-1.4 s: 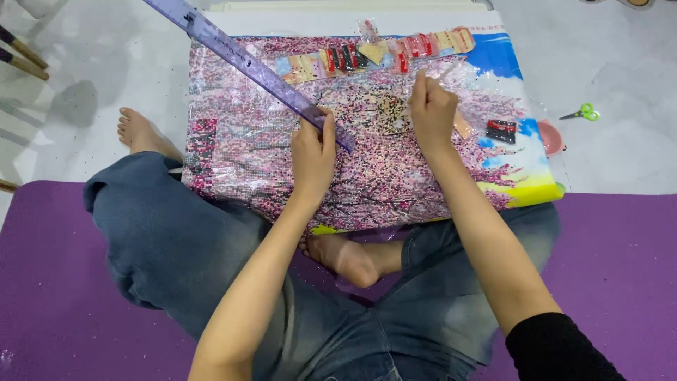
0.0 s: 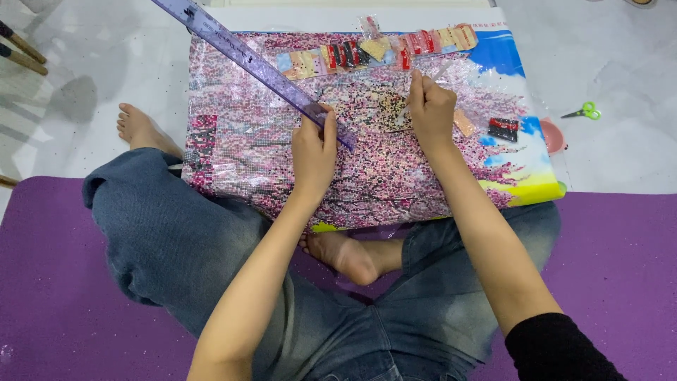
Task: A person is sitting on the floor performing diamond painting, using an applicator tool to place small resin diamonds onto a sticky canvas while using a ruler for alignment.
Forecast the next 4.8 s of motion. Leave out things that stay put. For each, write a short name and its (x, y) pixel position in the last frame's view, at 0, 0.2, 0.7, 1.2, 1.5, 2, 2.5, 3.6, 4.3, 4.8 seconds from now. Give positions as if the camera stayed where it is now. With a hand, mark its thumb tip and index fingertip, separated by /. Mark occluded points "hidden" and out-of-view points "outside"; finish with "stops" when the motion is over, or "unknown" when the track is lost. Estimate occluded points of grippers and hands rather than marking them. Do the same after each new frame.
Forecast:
translucent purple ruler: (248, 60) (248, 60) (248, 60) (232, 61) (245, 59) (283, 66) (312, 87) (490, 226) (368, 217) (368, 202)
clear pink applicator pen: (434, 79) (432, 80) (444, 74) (411, 93) (394, 104) (441, 100) (426, 107) hidden hidden hidden
small clear tray of resin diamonds: (394, 111) (394, 111) (394, 111) (394, 111) (394, 111) (394, 111) (394, 111) (410, 110) (431, 96) (431, 96)
left hand: (329, 113)/(332, 114) (330, 113)/(332, 114) (333, 116)/(335, 113) (337, 113)/(335, 112) (330, 110)/(332, 109) (358, 128)/(337, 139) (367, 140)/(343, 139) (417, 136)/(398, 80) (364, 96)/(349, 69) (356, 152)/(337, 125)
right hand: (415, 74)/(409, 102) (410, 75)/(408, 104) (425, 70)/(417, 104) (404, 72)/(387, 102) (378, 91)/(368, 113) (431, 94)/(432, 94) (415, 106)/(420, 100) (486, 247)/(491, 210) (375, 250)/(368, 209) (372, 234)/(368, 195)

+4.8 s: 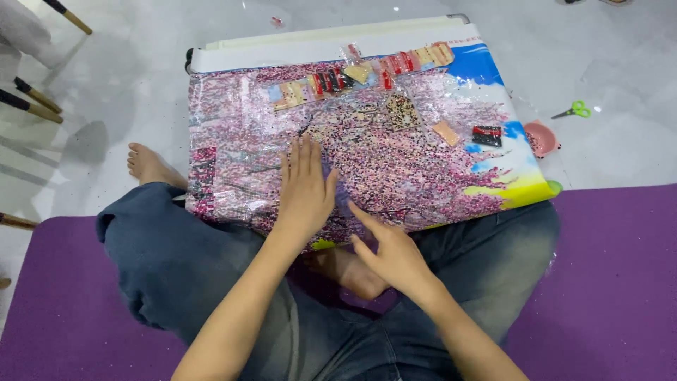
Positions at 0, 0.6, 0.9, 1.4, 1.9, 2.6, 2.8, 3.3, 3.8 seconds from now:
translucent purple ruler: (350, 215) (370, 212) (370, 211) (386, 204) (412, 191) (392, 196) (359, 201) (344, 200) (366, 198)
left hand: (334, 169)/(316, 145) (363, 191)/(358, 161) (361, 187)/(357, 160) (381, 178)/(369, 138) (395, 164)/(386, 135) (375, 167)/(366, 136) (338, 168)/(331, 145) (321, 161)/(321, 148) (349, 161)/(346, 142)
right hand: (356, 245)/(350, 209) (376, 241)/(372, 205) (378, 239)/(373, 203) (390, 230)/(390, 194) (414, 208)/(413, 180) (394, 219)/(395, 186) (361, 224)/(360, 190) (348, 216)/(348, 187) (367, 218)/(368, 185)

